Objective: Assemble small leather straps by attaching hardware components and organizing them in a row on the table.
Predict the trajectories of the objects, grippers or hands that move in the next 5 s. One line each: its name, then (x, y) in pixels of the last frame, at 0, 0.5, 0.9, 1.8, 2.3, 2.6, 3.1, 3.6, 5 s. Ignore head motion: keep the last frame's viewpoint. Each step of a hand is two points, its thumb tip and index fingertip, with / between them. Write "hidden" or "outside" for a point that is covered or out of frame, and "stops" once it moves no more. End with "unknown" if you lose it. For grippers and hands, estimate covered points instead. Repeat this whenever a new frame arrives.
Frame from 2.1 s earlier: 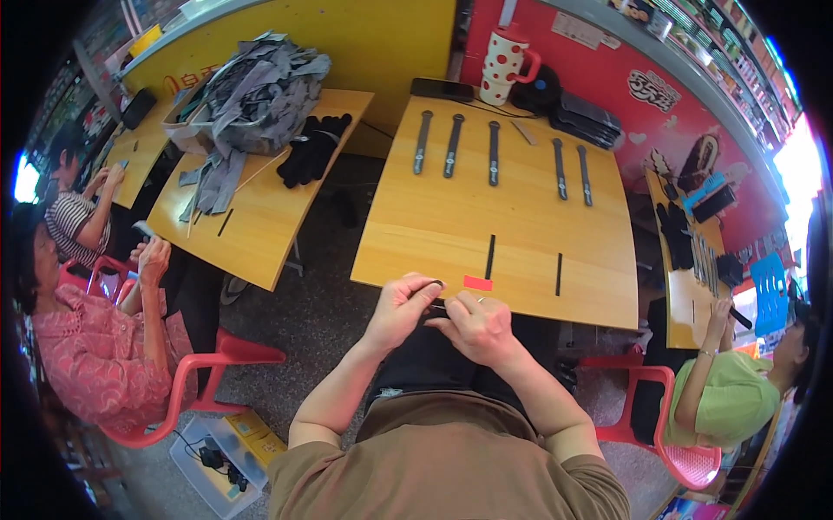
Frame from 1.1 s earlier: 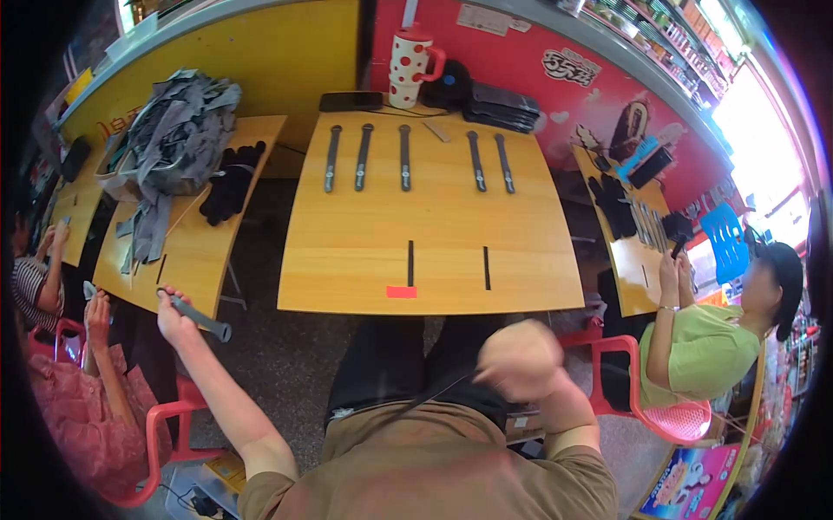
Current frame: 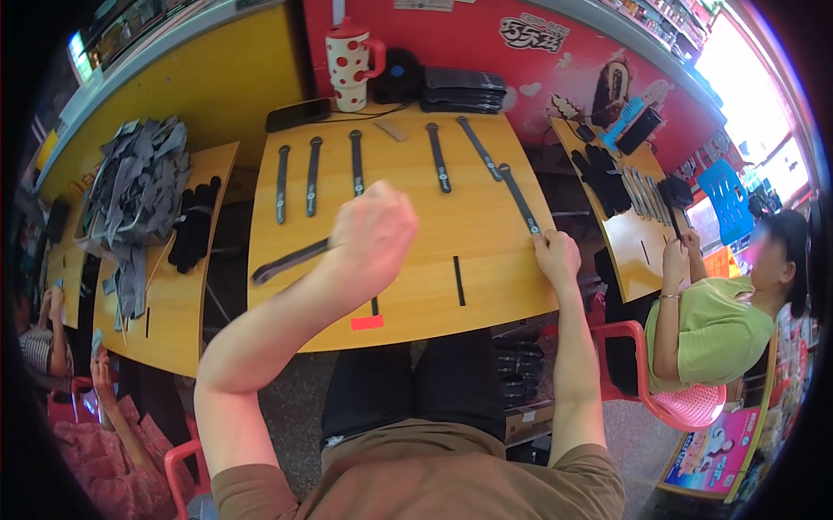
stack of dark grey straps: (312, 251) (425, 159) (412, 161) (307, 242) (289, 361) (315, 369) (319, 404) (320, 405) (320, 391)
dark grey strap: (519, 200) (520, 201) (523, 199) (496, 164) stops
thin metal pick tool: hidden hidden hidden hidden hidden (356, 384) (333, 360) (330, 360) hidden
left hand: (382, 231)/(384, 218) (470, 173)/(483, 166) (458, 180)/(466, 176) (408, 236)/(407, 208) (290, 359)/(305, 356) (311, 348)/(329, 346) (315, 353)/(331, 363) (314, 356)/(332, 364) (329, 395)/(310, 403)
right hand: (537, 235)/(544, 242) (535, 241)/(538, 251) (530, 235)/(536, 243) (519, 183)/(520, 185) (517, 215)/(517, 213) (363, 388)/(354, 382) (345, 367)/(338, 362) (344, 367)/(337, 359) (358, 379)/(342, 369)

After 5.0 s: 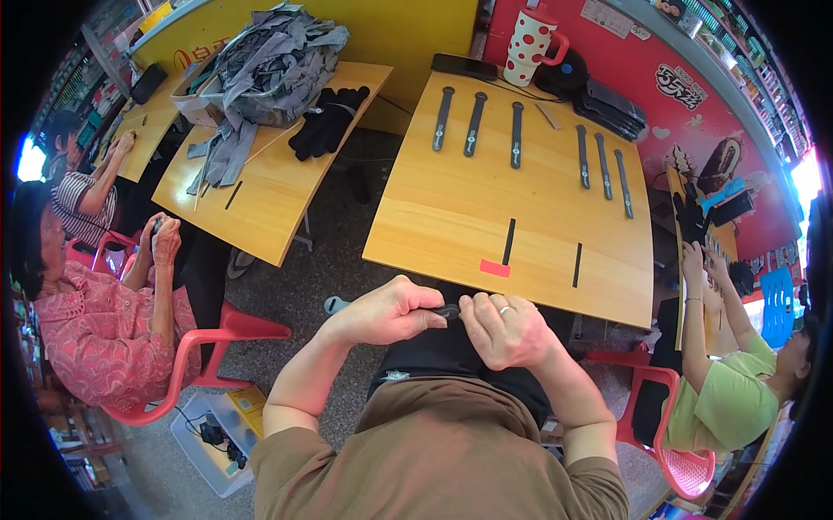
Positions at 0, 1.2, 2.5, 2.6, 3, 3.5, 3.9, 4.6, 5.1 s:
stack of dark grey straps: (436, 313) (445, 277) (342, 270) (277, 263) (243, 268) (337, 263) (344, 268) (405, 284) (429, 315)
dark grey strap: hidden hidden hidden (362, 346) (660, 285) (621, 282) (622, 286) (632, 262) (637, 284)
left hand: (443, 321)/(420, 322) (436, 282)/(450, 266) (311, 223)/(323, 227) (242, 217)/(254, 216) (208, 221)/(219, 221) (317, 198)/(331, 202) (325, 202)/(339, 208) (403, 231)/(418, 228) (436, 262)/(450, 272)
right hand: (477, 314)/(471, 298) (450, 288)/(459, 283) (389, 326)/(391, 314) (404, 374)/(405, 366) (662, 304)/(655, 315) (639, 317)/(637, 322) (631, 338)/(643, 329) (633, 268)/(633, 263) (463, 289)/(459, 280)

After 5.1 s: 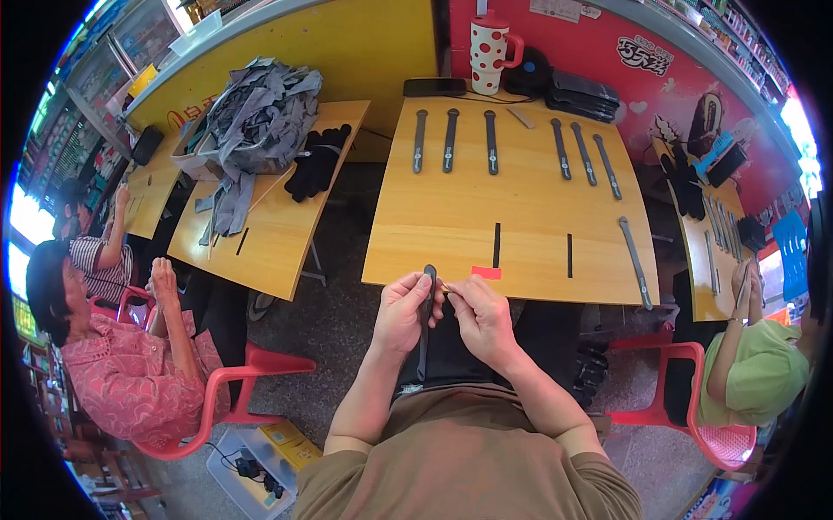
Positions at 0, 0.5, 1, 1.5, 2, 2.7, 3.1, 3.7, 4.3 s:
stack of dark grey straps: (426, 325) (424, 327) (426, 335) (443, 305) (371, 339) (372, 337) (444, 312) (436, 298) (423, 305)
left hand: (424, 275)/(439, 283) (422, 276)/(437, 285) (433, 288)/(443, 296) (444, 309)/(433, 319) (439, 306)/(432, 304) (442, 313)/(439, 312) (447, 318)/(444, 312) (438, 300)/(444, 287) (421, 286)/(426, 300)
right hand: (453, 296)/(448, 289) (450, 295)/(446, 287) (453, 316)/(450, 289) (471, 318)/(463, 300) (454, 320)/(457, 316) (461, 327)/(465, 321) (467, 328)/(462, 309) (453, 306)/(457, 304) (433, 309)/(439, 305)

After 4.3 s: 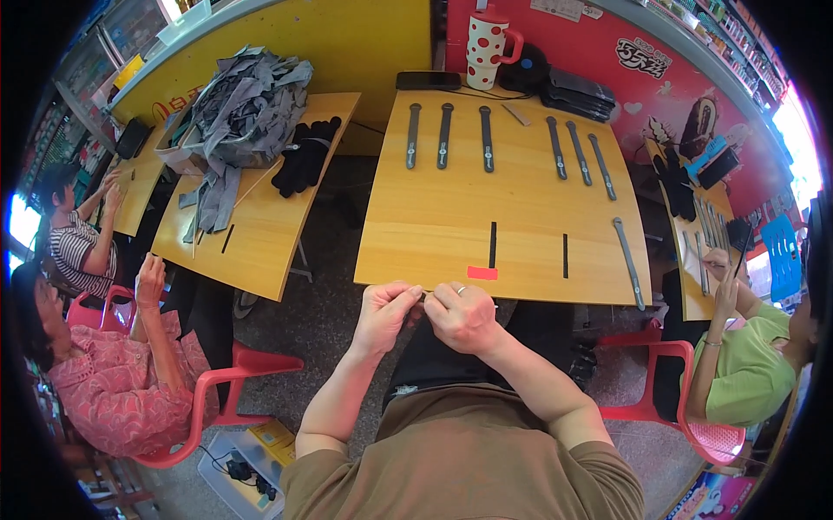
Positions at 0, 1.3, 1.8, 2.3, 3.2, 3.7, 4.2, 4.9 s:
stack of dark grey straps: (420, 307) (256, 284) (303, 277) (360, 289) (412, 323) (416, 323) (419, 335) (424, 320)
dark grey strap: hidden (378, 343) (587, 249) (590, 252) stops
thin metal pick tool: hidden hidden hidden (556, 343) (422, 290) (426, 290) (428, 301) (431, 317)
left hand: (418, 288)/(423, 302) (221, 256)/(229, 256) (260, 238)/(270, 237) (314, 234)/(326, 236) (401, 271)/(416, 289) (406, 272)/(420, 290) (417, 285)/(421, 293) (435, 326)/(421, 323)
right hand: (430, 311)/(437, 307) (427, 371)/(448, 375) (608, 288)/(600, 302) (595, 298)/(583, 311) (432, 300)/(425, 290) (439, 303)/(433, 289) (439, 313)/(437, 292) (451, 316)/(448, 308)

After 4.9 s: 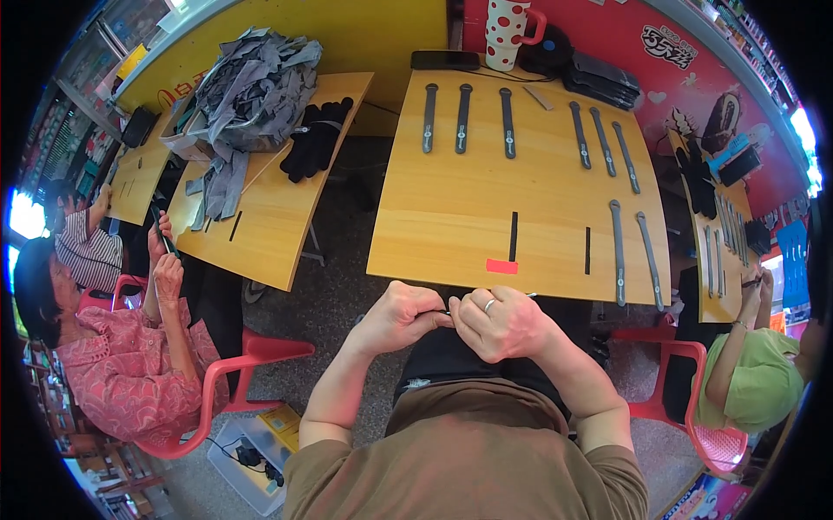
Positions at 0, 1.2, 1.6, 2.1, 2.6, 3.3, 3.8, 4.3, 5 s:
stack of dark grey straps: (439, 315) (424, 302) (367, 316) (374, 308) (377, 312) (436, 292) (415, 328) (430, 297) (427, 274)
thin metal pick tool: (446, 313) (453, 306) (455, 322) (457, 328) (458, 314) (451, 295) (446, 280) (446, 319) (431, 320)
left hand: (450, 322)/(436, 318) (441, 307)/(438, 312) (447, 333)/(439, 327) (450, 334)/(447, 328) (452, 318)/(454, 309) (451, 285)/(452, 273) (438, 270)/(441, 280) (443, 287)/(439, 287) (423, 260)/(430, 264)
right hand: (467, 312)/(465, 304) (477, 324)/(471, 303) (478, 331)/(474, 317) (480, 335)/(478, 323) (473, 328)/(472, 318) (472, 297)/(478, 294) (463, 290)/(467, 288) (457, 299)/(461, 297) (446, 301)/(449, 294)

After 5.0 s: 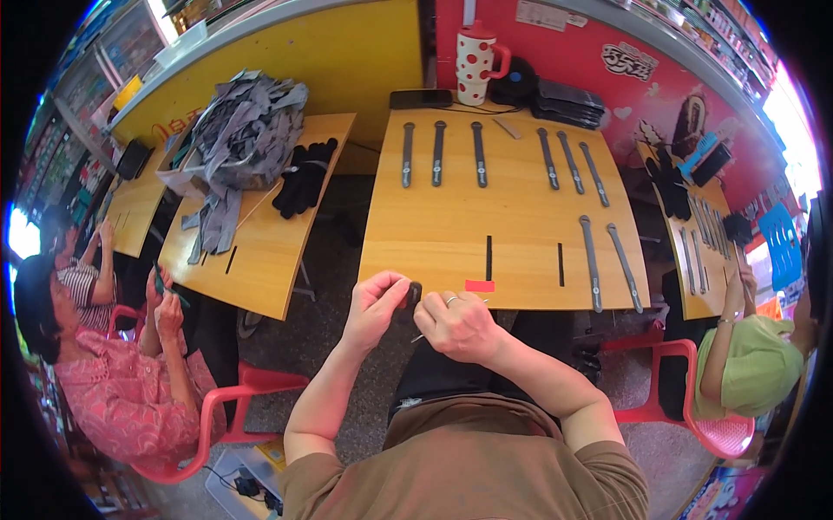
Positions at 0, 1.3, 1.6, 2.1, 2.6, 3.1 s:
stack of dark grey straps: (413, 296) (392, 209) (394, 254) stops
dark grey strap: hidden (539, 369) (529, 371) (506, 342) (487, 334) (494, 332)
thin metal pick tool: (418, 338) (592, 375) (581, 357) (562, 328) (526, 199) (512, 190)
left hand: (408, 283)/(415, 287) (395, 205)/(389, 207) (425, 222)/(417, 214) (495, 352)/(493, 359) (480, 342)/(471, 349) (487, 342)/(479, 348)
right hand: (431, 320)/(433, 313) (585, 374)/(585, 371) (556, 371)/(563, 370) (572, 335)/(570, 322) (533, 202)/(532, 200) (522, 195)/(522, 192)

